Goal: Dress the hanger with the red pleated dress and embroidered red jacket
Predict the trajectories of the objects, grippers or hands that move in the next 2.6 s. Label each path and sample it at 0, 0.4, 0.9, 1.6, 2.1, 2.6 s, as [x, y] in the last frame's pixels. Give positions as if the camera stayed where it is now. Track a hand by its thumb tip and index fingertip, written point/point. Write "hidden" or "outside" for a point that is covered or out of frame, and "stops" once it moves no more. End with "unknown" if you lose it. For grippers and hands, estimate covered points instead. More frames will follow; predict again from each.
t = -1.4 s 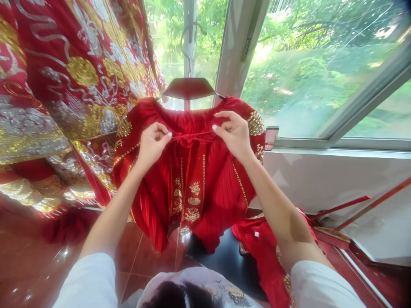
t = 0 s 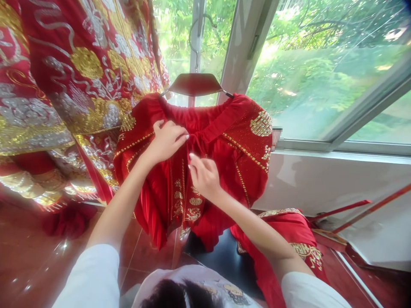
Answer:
left hand: [187, 136]/[188, 141] [175, 133]/[175, 136] [181, 135]/[180, 137] [172, 134]/[170, 138] [174, 157]/[174, 156] [170, 140]/[167, 135]
right hand: [193, 166]/[192, 154] [205, 148]/[212, 130] [217, 120]/[218, 109] [218, 121]/[219, 114] [188, 134]/[183, 117] [199, 147]/[205, 131]

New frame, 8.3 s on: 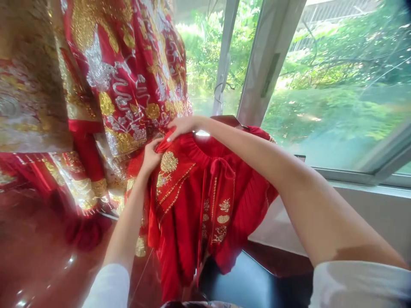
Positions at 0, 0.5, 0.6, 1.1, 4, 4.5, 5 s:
red jacket with gold embroidery: [146, 175] [168, 146] [170, 150] [182, 181] [181, 184] [183, 183] [187, 183]
left hand: [166, 148]/[165, 138] [172, 156]/[164, 144] [175, 152]/[166, 141] [205, 159]/[195, 157] [232, 111]/[234, 104] [243, 126]/[241, 126] [244, 124]/[245, 122]
right hand: [171, 143]/[166, 133] [195, 112]/[195, 114] [200, 118]/[201, 119] [196, 124]/[197, 119] [236, 113]/[239, 116] [232, 132]/[231, 130] [251, 117]/[257, 117]

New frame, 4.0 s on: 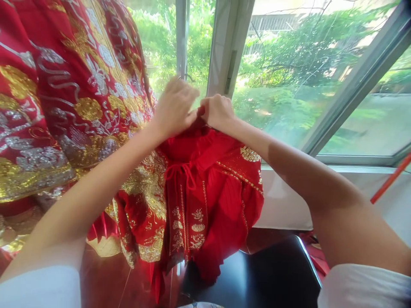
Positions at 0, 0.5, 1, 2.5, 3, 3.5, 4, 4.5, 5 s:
red jacket with gold embroidery: [145, 201] [148, 199] [154, 197] [164, 188] [200, 167] [195, 180] [198, 179] [190, 181] [191, 179]
left hand: [194, 111]/[195, 103] [207, 127]/[205, 126] [209, 124]/[210, 122] [226, 134]/[225, 116] [229, 128]/[211, 115] [213, 120]/[218, 118] [211, 120]/[220, 121] [162, 122]/[162, 118] [146, 116]/[137, 130]
right hand: [200, 113]/[203, 116] [197, 134]/[197, 131] [214, 117]/[220, 117] [266, 133]/[274, 135] unknown

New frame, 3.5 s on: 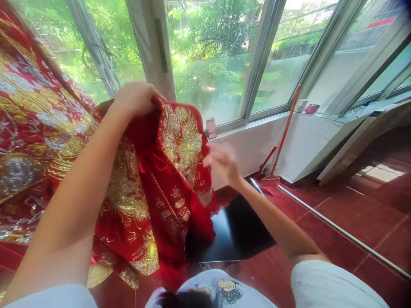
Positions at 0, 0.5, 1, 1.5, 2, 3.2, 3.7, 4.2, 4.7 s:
red jacket with gold embroidery: [157, 171] [162, 169] [151, 174] [149, 172] [146, 178] [142, 169] [150, 168] [151, 160] [158, 156]
left hand: [154, 105]/[159, 103] [150, 105]/[162, 105] [88, 121]/[89, 115] [60, 117]/[53, 139] [80, 131]/[79, 132] [164, 187]/[161, 198] [154, 209]/[153, 210] unknown
right hand: [210, 162]/[205, 149] [226, 162]/[220, 168] [202, 151]/[208, 133] [138, 99]/[158, 110] [149, 112]/[152, 112] [161, 209]/[152, 184] [151, 197]/[152, 190] [143, 191]/[143, 185] [199, 221]/[205, 214]

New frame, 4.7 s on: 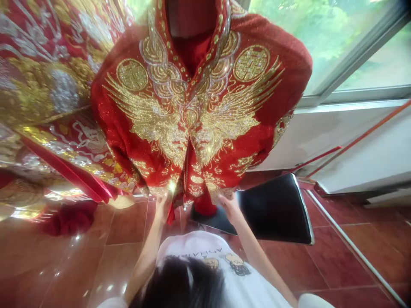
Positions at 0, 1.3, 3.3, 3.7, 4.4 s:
red jacket with gold embroidery: [196, 115] [196, 123] [194, 124] [192, 126] [193, 133]
left hand: [167, 194]/[166, 196] [191, 201]/[187, 194] [189, 200]/[178, 191] unknown
right hand: [222, 195]/[228, 190] [196, 204]/[200, 195] stops

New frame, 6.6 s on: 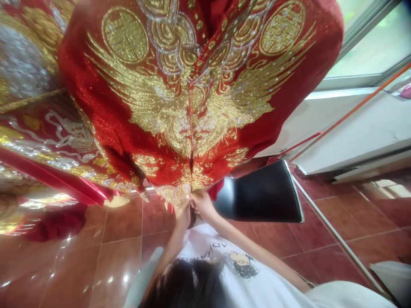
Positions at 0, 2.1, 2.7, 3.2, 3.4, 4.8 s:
red jacket with gold embroidery: [193, 107] [195, 114] [192, 116] [200, 122] [199, 125] [255, 125]
left hand: [190, 195]/[189, 202] [156, 169]/[163, 169] [43, 44]/[84, 62] [120, 13]/outside [126, 23]/outside unknown
right hand: [191, 195]/[193, 201] [337, 9]/outside outside/[268, 38] [210, 58]/[231, 28] [209, 77]/[225, 58] [293, 62]/[264, 95]

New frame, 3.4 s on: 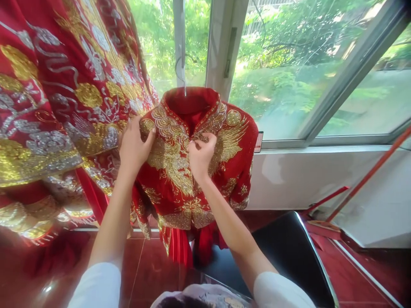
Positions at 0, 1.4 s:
red jacket with gold embroidery: [191, 167] [238, 171]
right hand: [193, 144]/[201, 136] [249, 136]/[240, 151]

